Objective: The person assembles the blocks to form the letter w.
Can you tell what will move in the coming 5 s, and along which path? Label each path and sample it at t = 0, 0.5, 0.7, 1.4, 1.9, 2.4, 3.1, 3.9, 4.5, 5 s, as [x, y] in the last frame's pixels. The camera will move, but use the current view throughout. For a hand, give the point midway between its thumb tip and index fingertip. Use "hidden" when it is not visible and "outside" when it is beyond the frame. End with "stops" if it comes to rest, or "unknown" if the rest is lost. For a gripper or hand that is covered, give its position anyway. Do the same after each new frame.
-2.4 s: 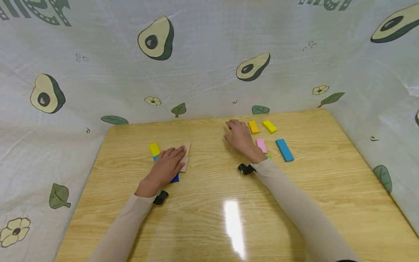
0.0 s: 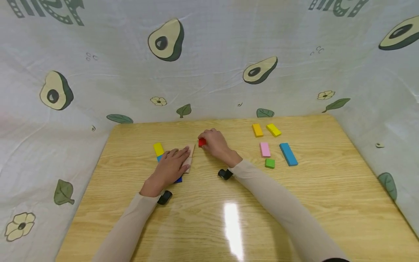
pink rectangular block: [265, 149] [265, 149] [265, 149] [265, 149] [265, 150] [266, 150] [264, 149] [226, 151] [214, 149] [210, 149]
right hand: [201, 143] [198, 142] [198, 142] [224, 143] [252, 147] [264, 149] [263, 149] [225, 152] [212, 150] [208, 151]

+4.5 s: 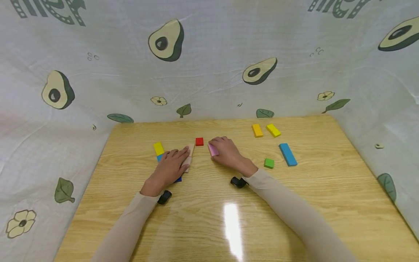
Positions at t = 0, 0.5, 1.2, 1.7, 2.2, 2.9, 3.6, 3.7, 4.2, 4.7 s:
right hand: [211, 150] [207, 151] [206, 151] [210, 150] [238, 139] [259, 132] [259, 132] [260, 132] [258, 131] [253, 135]

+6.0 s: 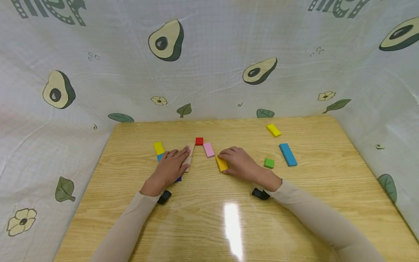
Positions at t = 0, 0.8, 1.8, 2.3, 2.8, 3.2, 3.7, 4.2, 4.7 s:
green square block: [269, 163] [269, 163] [269, 163] [269, 163] [269, 163] [269, 163] [268, 164] [268, 164] [244, 168]
right hand: [222, 165] [214, 169] [214, 167] [233, 168] [255, 169] [262, 169] [267, 168] [269, 165] [246, 170]

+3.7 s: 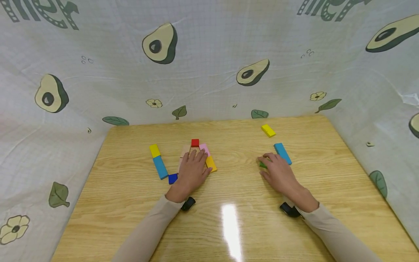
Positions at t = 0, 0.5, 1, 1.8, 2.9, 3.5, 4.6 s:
green square block: [263, 164] [263, 164] [240, 168] [222, 173] stops
long light blue block: [283, 153] [283, 153] [283, 153] [283, 153] [283, 153] [282, 154] [270, 156]
right hand: [262, 167] [264, 165] [241, 170] [223, 175] [277, 157] [282, 157] [272, 158]

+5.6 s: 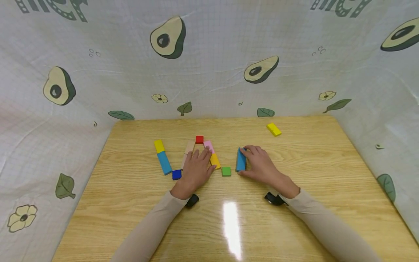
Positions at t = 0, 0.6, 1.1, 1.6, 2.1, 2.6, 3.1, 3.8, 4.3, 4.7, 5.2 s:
yellow rectangular block: [274, 129] [274, 129] [274, 129] [274, 129] [274, 129] [273, 129] [273, 129] [271, 132] [259, 135] [246, 138] [242, 139]
right hand: [242, 162] [237, 162] [236, 161] [237, 160] [265, 141] [277, 134] [279, 131] [275, 132] [262, 136] [249, 139] [244, 140]

